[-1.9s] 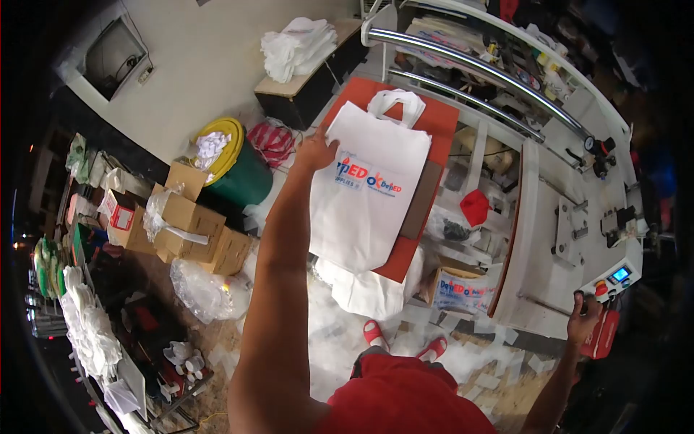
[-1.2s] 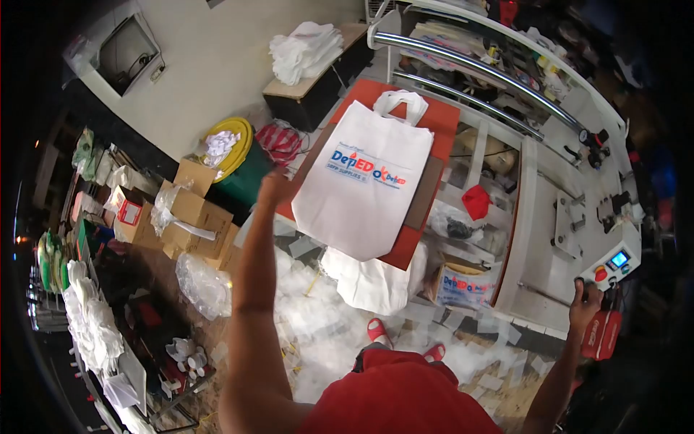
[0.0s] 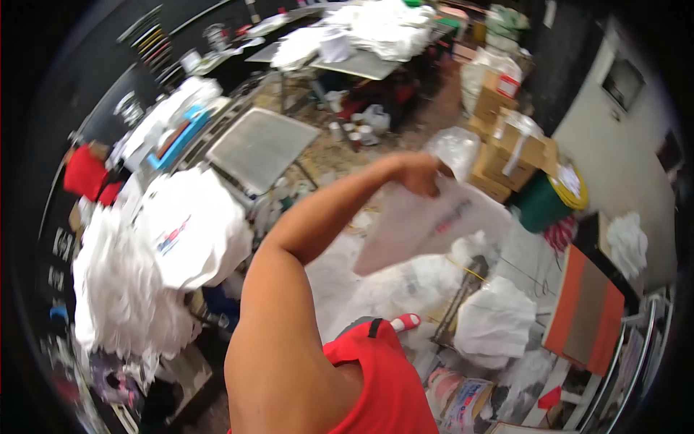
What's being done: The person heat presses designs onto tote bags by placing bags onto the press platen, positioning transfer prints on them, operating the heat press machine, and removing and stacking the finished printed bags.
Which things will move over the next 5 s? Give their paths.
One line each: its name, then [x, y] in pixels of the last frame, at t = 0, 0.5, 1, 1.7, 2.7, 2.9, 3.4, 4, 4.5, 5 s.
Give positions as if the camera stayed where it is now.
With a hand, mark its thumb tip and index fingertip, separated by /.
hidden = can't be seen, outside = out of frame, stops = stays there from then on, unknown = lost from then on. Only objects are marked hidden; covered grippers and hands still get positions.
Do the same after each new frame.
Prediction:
white tote bag: hidden hidden hidden [486, 324] [482, 330] [509, 307] [583, 311] [593, 310] [673, 270] [591, 316]

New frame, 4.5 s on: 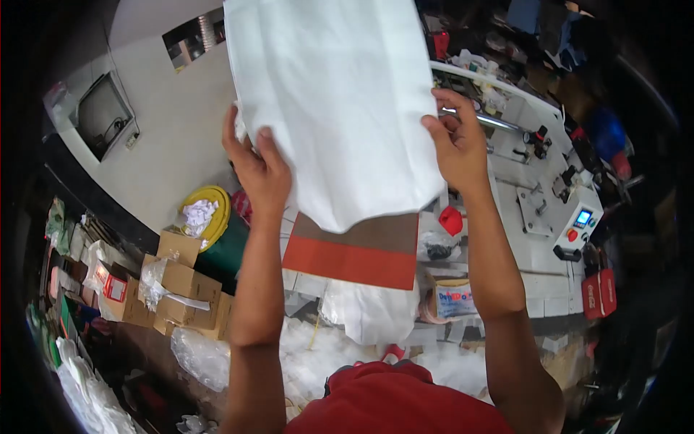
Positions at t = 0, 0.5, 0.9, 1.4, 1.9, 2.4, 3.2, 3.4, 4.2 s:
white tote bag: [336, 103] [362, 212] [357, 201] [356, 215] [357, 221] stops
translucent transfer film sheet: hidden hidden hidden hidden [448, 284] [448, 284] [457, 300] [458, 298] [429, 311]
left hand: [264, 134]/[236, 114] [315, 204]/[321, 195] [312, 174]/[318, 162] [318, 212]/[318, 205] [311, 232]/[307, 219] [312, 233]/[310, 221] [295, 378]/[291, 375] [320, 372]/[313, 368] [333, 328]/[334, 323]
right hand: [432, 116]/[440, 97] [400, 230]/[406, 219] [402, 201]/[398, 190] [393, 237]/[394, 232] [394, 248]/[397, 240] [394, 251]/[399, 241] [476, 288]/[485, 283] [479, 289]/[482, 286] [443, 306]/[439, 303]

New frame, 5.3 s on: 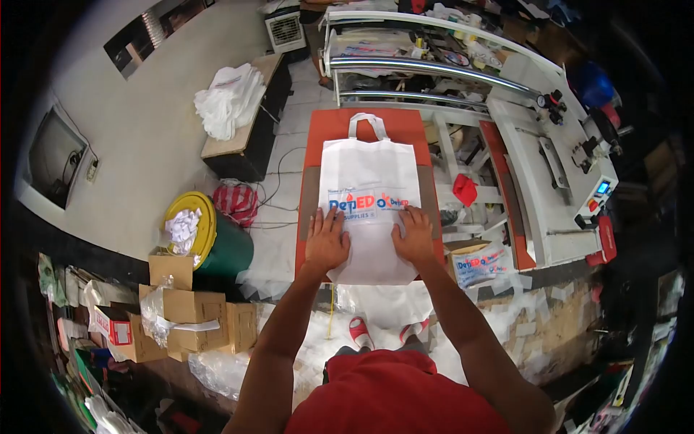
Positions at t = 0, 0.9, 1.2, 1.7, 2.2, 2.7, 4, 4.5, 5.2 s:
translucent transfer film sheet: hidden hidden hidden hidden hidden hidden [564, 216] [537, 204] [509, 287]
sliding heat press head with control panel: [553, 168] [553, 168] [553, 168] [553, 168] [557, 172] [507, 168] [402, 170] stops
left hand: [345, 232]/[340, 211] [343, 235]/[336, 212] [343, 236]/[337, 213] [273, 271]/[264, 255] [290, 370]/[287, 372] [314, 343]/[315, 345] [376, 398]/[379, 399] [432, 382]/[434, 383] [448, 374]/[443, 374]
right hand: [397, 226]/[403, 208] [388, 227]/[395, 203] [388, 227]/[397, 203] [503, 220]/[510, 213] [573, 219]/[581, 218] [526, 229]/[537, 225] [557, 271]/[555, 269] [559, 189]/[559, 188] [527, 306]/[524, 302]

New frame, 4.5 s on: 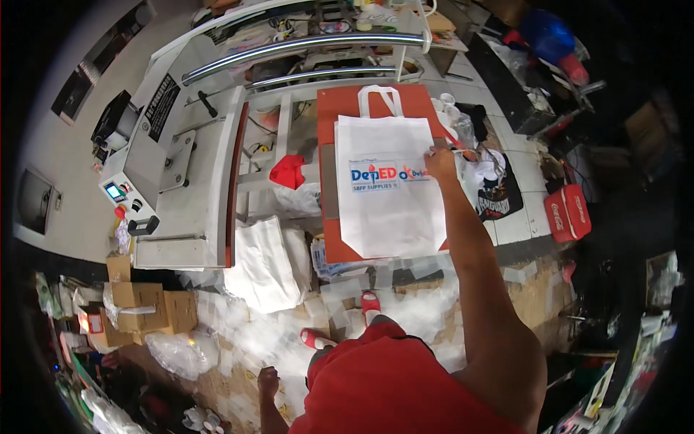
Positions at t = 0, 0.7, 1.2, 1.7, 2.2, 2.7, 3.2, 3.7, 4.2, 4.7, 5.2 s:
white tote bag: [264, 266] [264, 266] [264, 266] [265, 280] [266, 287] [303, 333] [288, 307] [408, 138] [388, 186] stops
translucent transfer film sheet: [390, 175] [299, 284] [328, 334] hidden hidden hidden hidden hidden hidden hidden hidden
left hand: [273, 369]/[276, 371] [292, 366]/[291, 364] [309, 410]/[309, 410] [311, 429]/[314, 430] [287, 399]/[284, 397] [264, 323]/[267, 324] [217, 291]/[222, 284] outside [345, 185]/[344, 170] [342, 188]/[333, 178] [344, 220]/[334, 217]
right hand: [427, 150]/[430, 149] [325, 311]/[323, 305] [283, 287]/[291, 281] [280, 273]/[296, 262] [285, 281]/[286, 273] [302, 307]/[307, 309] [371, 277]/[364, 279] [517, 126]/[526, 101] [437, 180]/[438, 171] [437, 179]/[440, 170] [441, 213]/[451, 210]

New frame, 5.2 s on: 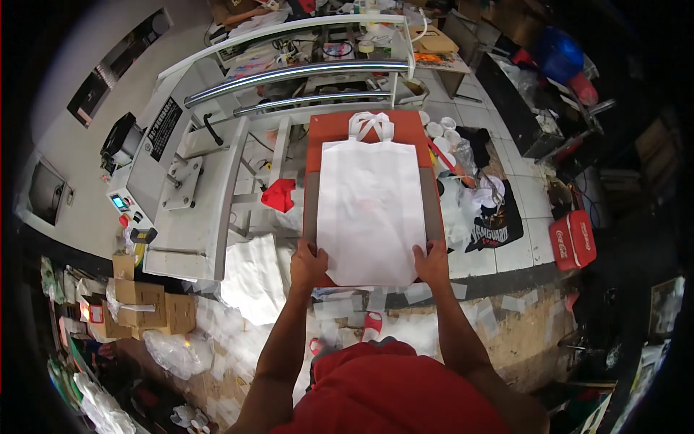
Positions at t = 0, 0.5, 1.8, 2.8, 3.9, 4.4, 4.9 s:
translucent transfer film sheet: hidden hidden [313, 323] [373, 194] [370, 196] [362, 196] [362, 196]
sliding heat press head with control panel: [183, 187] [183, 187] [183, 187] [183, 187] [183, 187] [183, 187] [165, 198]
left hand: [320, 247]/[312, 243] [319, 249]/[313, 249] [306, 337]/[295, 322] [338, 204]/[329, 186] [346, 226]/[337, 208] [278, 308]/[266, 295] [269, 407]/[266, 405]
right hand: [417, 245]/[429, 242] [421, 244]/[435, 238] [326, 308]/[326, 305] [407, 214]/[410, 197] [405, 220]/[405, 209] [339, 210]/[334, 204] [143, 248]/[144, 236]

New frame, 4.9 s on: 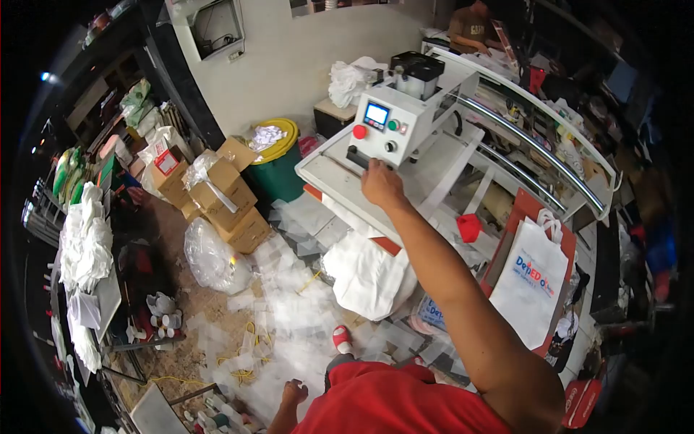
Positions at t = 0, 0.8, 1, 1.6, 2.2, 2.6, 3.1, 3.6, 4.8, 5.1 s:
white tote bag: [363, 277] [363, 277] [363, 277] [363, 277] [363, 277] [363, 277] [381, 276] [404, 276] [377, 173] [377, 171]
translucent transfer film sheet: hidden [389, 170] [389, 170] [389, 170] [387, 169] [299, 146] hidden hidden hidden hidden
sliding heat press head with control panel: [385, 146] [503, 217] [528, 230] [553, 253] [555, 264] [551, 269] stops
left hand: [304, 383]/[299, 378] [293, 309]/[290, 308] [305, 303]/[303, 301] [376, 222]/[375, 220] [380, 150]/[379, 153] [284, 159]/[282, 168] [270, 272]/[262, 275] [308, 276]/[307, 276] [353, 156]/[360, 149] [354, 156]/[361, 149]
right hand: [368, 173]/[375, 163] [475, 232]/[486, 239] [515, 260]/[520, 267] [548, 293]/[552, 291] [555, 303]/[561, 298] [485, 288]/[490, 287] [390, 301]/[392, 305] [421, 293]/[435, 292] [408, 189]/[412, 184] [410, 190]/[414, 183]

